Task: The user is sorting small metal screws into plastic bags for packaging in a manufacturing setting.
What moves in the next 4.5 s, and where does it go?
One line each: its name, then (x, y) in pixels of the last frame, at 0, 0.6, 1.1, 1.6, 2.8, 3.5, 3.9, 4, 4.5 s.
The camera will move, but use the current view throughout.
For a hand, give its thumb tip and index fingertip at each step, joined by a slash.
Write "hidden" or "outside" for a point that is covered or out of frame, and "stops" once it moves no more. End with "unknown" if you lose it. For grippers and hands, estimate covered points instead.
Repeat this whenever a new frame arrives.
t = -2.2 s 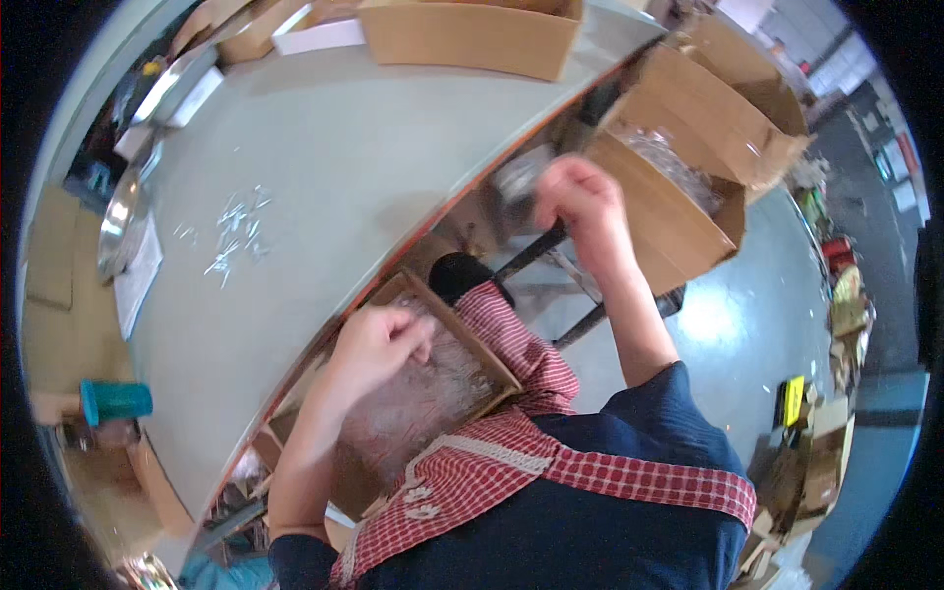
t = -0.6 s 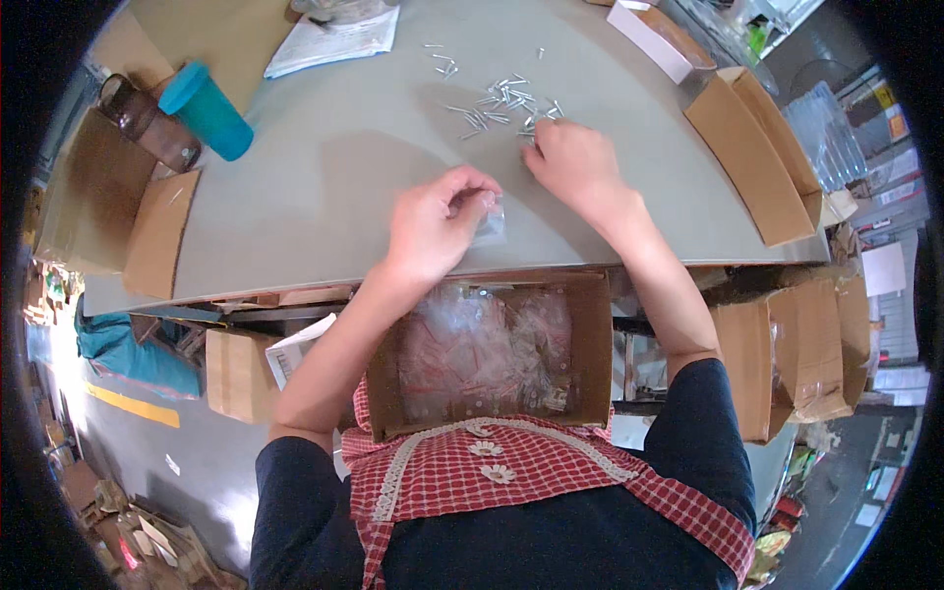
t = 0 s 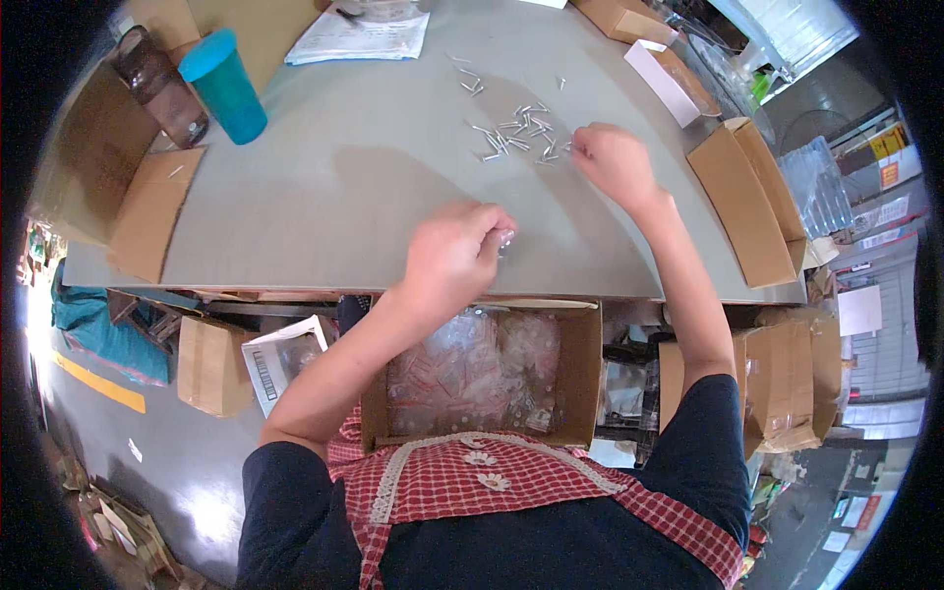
small clear plastic bag: (504, 242) (506, 248) (523, 232) (535, 220) (528, 246) (556, 266) (583, 295) (599, 297) hidden
bunch of small metal screws: (569, 147) (571, 175) (555, 182) (545, 213) hidden hidden hidden hidden hidden
left hand: (501, 228)/(502, 228) (514, 225)/(501, 221) (529, 230)/(509, 218) (535, 233)/(531, 207) (529, 258)/(527, 229) (551, 236)/(550, 225) (589, 263)/(584, 262) (607, 271)/(599, 275) (488, 341)/(486, 328)
right hand: (583, 153)/(587, 153) (578, 177)/(577, 171) (556, 193)/(555, 180) (561, 217)/(561, 199) (558, 252)/(564, 243) (580, 241)/(582, 232) (602, 281)/(599, 279) (620, 295)/(619, 297) (717, 360)/(717, 353)

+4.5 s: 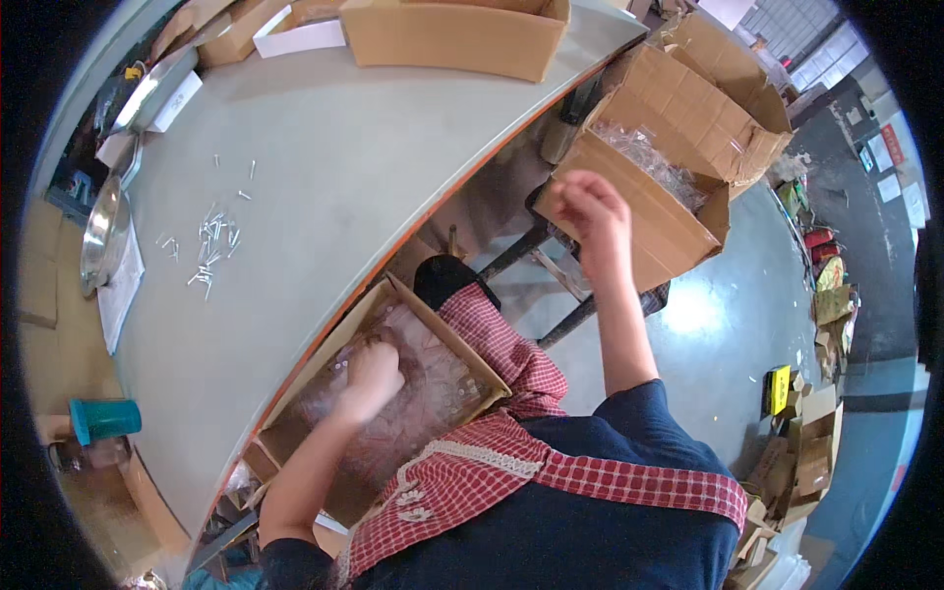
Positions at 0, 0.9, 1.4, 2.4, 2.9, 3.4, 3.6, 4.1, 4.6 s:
small clear plastic bag: hidden (316, 364) (268, 322) (264, 322) (260, 332) (258, 326) (255, 330) (248, 325) (237, 322)
bunch of small metal screws: hidden hidden (250, 220) (271, 242) (276, 254) (282, 279) (282, 279) (276, 291) (277, 302)
left hand: (392, 361)/(382, 352) (294, 366)/(298, 350) (245, 319)/(247, 305) (248, 319)/(249, 306) (243, 319)/(240, 332) (244, 319)/(237, 314) (243, 318)/(240, 329) (244, 318)/(238, 328) (248, 318)/(233, 326)
right hand: (576, 184)/(569, 178) (328, 352)/(323, 341) (258, 203)/(243, 207) (279, 231)/(270, 231) (290, 248)/(284, 242) (293, 269)/(278, 267) (295, 273)/(283, 270) (284, 280)/(274, 281) (287, 290)/(276, 290)

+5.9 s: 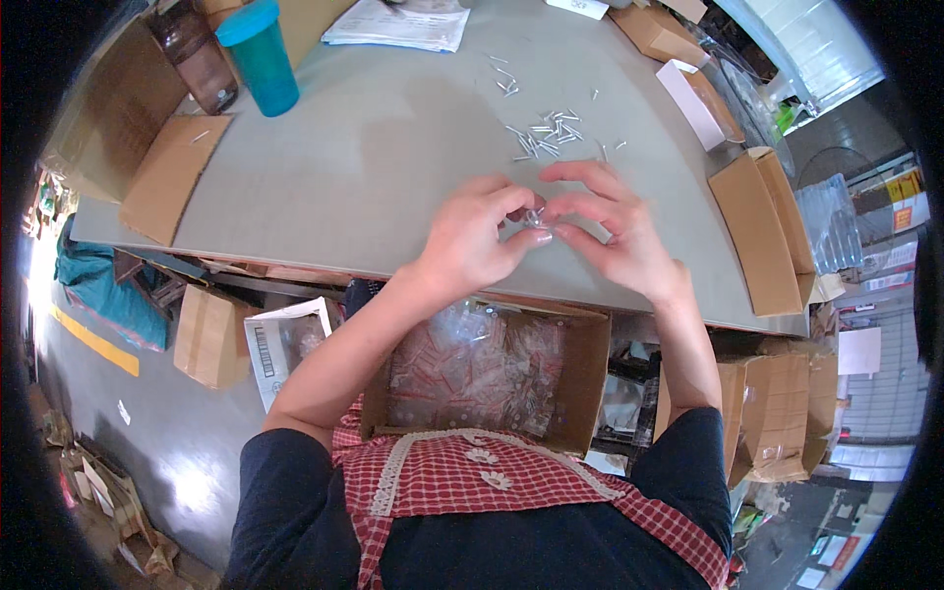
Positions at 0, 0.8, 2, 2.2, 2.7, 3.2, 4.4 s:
small clear plastic bag: (533, 220) (588, 274) hidden hidden hidden hidden hidden
small clear plastic bag: hidden hidden hidden (533, 341) (558, 327) (511, 229) (524, 230)
left hand: (540, 234)/(530, 210) (580, 259)/(578, 249) (498, 337)/(498, 325) (531, 338)/(526, 334) (533, 335)/(541, 313) (502, 208)/(506, 203) (516, 224)/(519, 216)
right hand: (562, 226)/(558, 209) (606, 264)/(608, 254) (696, 361)/(697, 351) (657, 332)/(655, 318) (570, 323)/(566, 315) (595, 166)/(603, 167) (616, 119)/(617, 113)

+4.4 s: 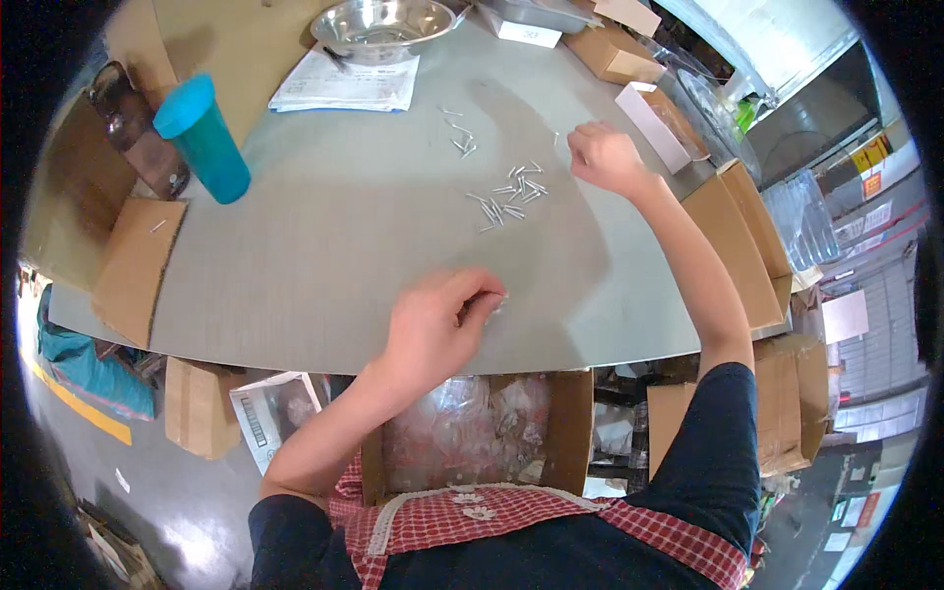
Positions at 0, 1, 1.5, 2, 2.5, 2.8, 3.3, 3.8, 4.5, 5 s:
small clear plastic bag: (499, 305) (486, 322) (514, 310) (518, 300) (522, 316) (522, 339) (496, 327) (552, 370) (720, 390) hidden
bunch of small metal screws: (568, 143) (562, 239) (537, 275) (520, 295) hidden hidden hidden hidden hidden hidden
left hand: (490, 301)/(493, 291) (488, 296)/(475, 296) (526, 318)/(504, 307) (525, 314)/(512, 292) (523, 327)/(522, 305) (524, 337)/(526, 305) (517, 327)/(516, 311) (544, 343)/(543, 338) (519, 414)/(509, 393) (512, 391)/(501, 385)
right hand: (582, 160)/(583, 153) (566, 243)/(560, 240) (540, 290)/(540, 275) (553, 309)/(552, 295) (547, 329)/(550, 318) (544, 335)/(549, 323) (589, 303)/(592, 296) (575, 354)/(569, 338) (721, 412)/(718, 408) (643, 379)/(640, 365)

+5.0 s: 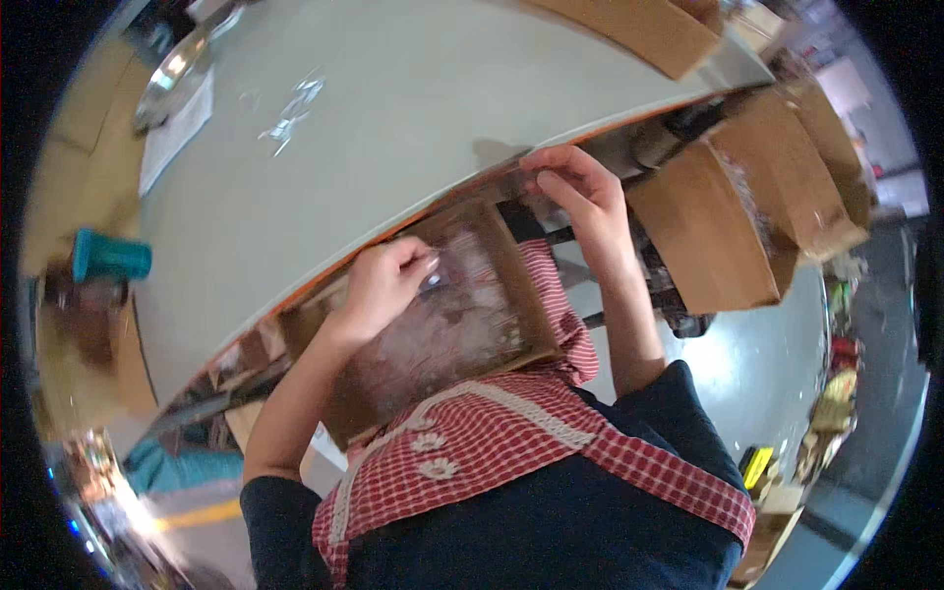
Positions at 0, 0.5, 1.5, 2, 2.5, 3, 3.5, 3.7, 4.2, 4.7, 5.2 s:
small clear plastic bag: (435, 276) (371, 256) (314, 202) (320, 215) (304, 196) (321, 196) (328, 182) (336, 173) (327, 176) (326, 186) (328, 206)
bunch of small metal screws: hidden hidden (334, 69) (332, 67) (348, 63) (341, 116) (321, 180) hidden hidden hidden hidden
left hand: (427, 268)/(418, 268) (364, 263)/(354, 237) (301, 194)/(292, 174) (307, 198)/(309, 186) (300, 195)/(289, 212) (319, 195)/(307, 200) (343, 188)/(316, 181) (347, 182)/(322, 174) (346, 179)/(317, 171) (350, 193)/(326, 170) (340, 201)/(337, 192)
right hand: (542, 180)/(530, 165) (396, 248)/(389, 237) (336, 78)/(338, 65) (351, 70)/(351, 62) (353, 64)/(355, 56) (349, 126)/(345, 122) (339, 156)/(324, 141) (363, 72)/(357, 67) (346, 163)/(312, 156) (354, 179)/(332, 172) (375, 116)/(370, 108)

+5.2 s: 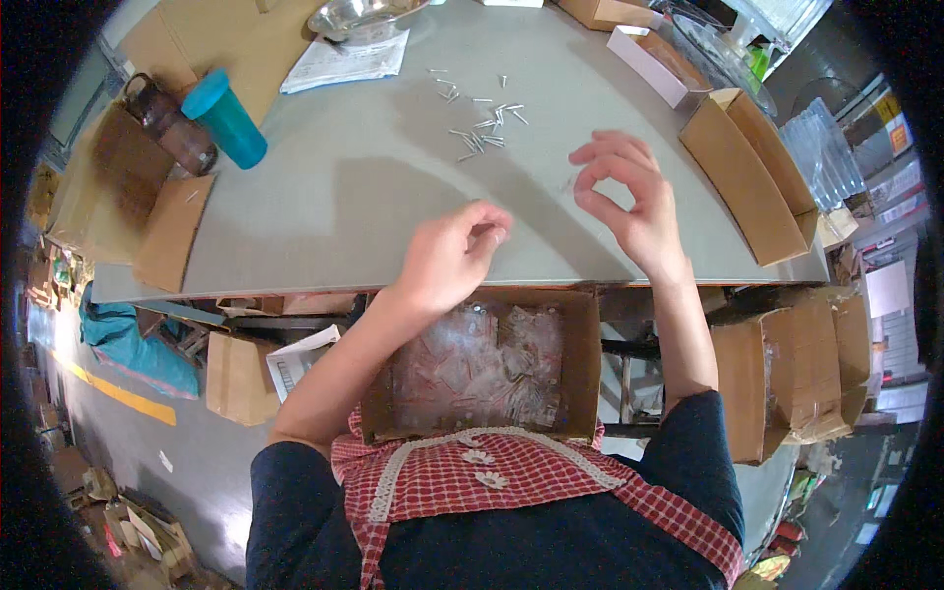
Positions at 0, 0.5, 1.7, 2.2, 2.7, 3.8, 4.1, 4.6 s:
small clear plastic bag: (488, 233) (542, 262) hidden hidden hidden hidden hidden hidden
small clear plastic bag: hidden hidden hidden (517, 305) (454, 208) (461, 231) (460, 230) (477, 241)
bunch of small metal screws: hidden hidden hidden hidden (511, 146) (562, 149) (522, 186) (522, 200)
left hand: (503, 236)/(500, 226) (539, 234)/(537, 238) (481, 335)/(483, 322) (504, 311)/(502, 308) (441, 186)/(449, 178) (458, 201)/(445, 204) (458, 207)/(444, 215) (480, 230)/(464, 228)
right hand: (586, 197)/(589, 190) (569, 244)/(564, 231) (658, 310)/(660, 298) (535, 317)/(534, 301) (508, 151)/(508, 146) (565, 153)/(564, 146) (525, 192)/(527, 187) (521, 212)/(522, 207)

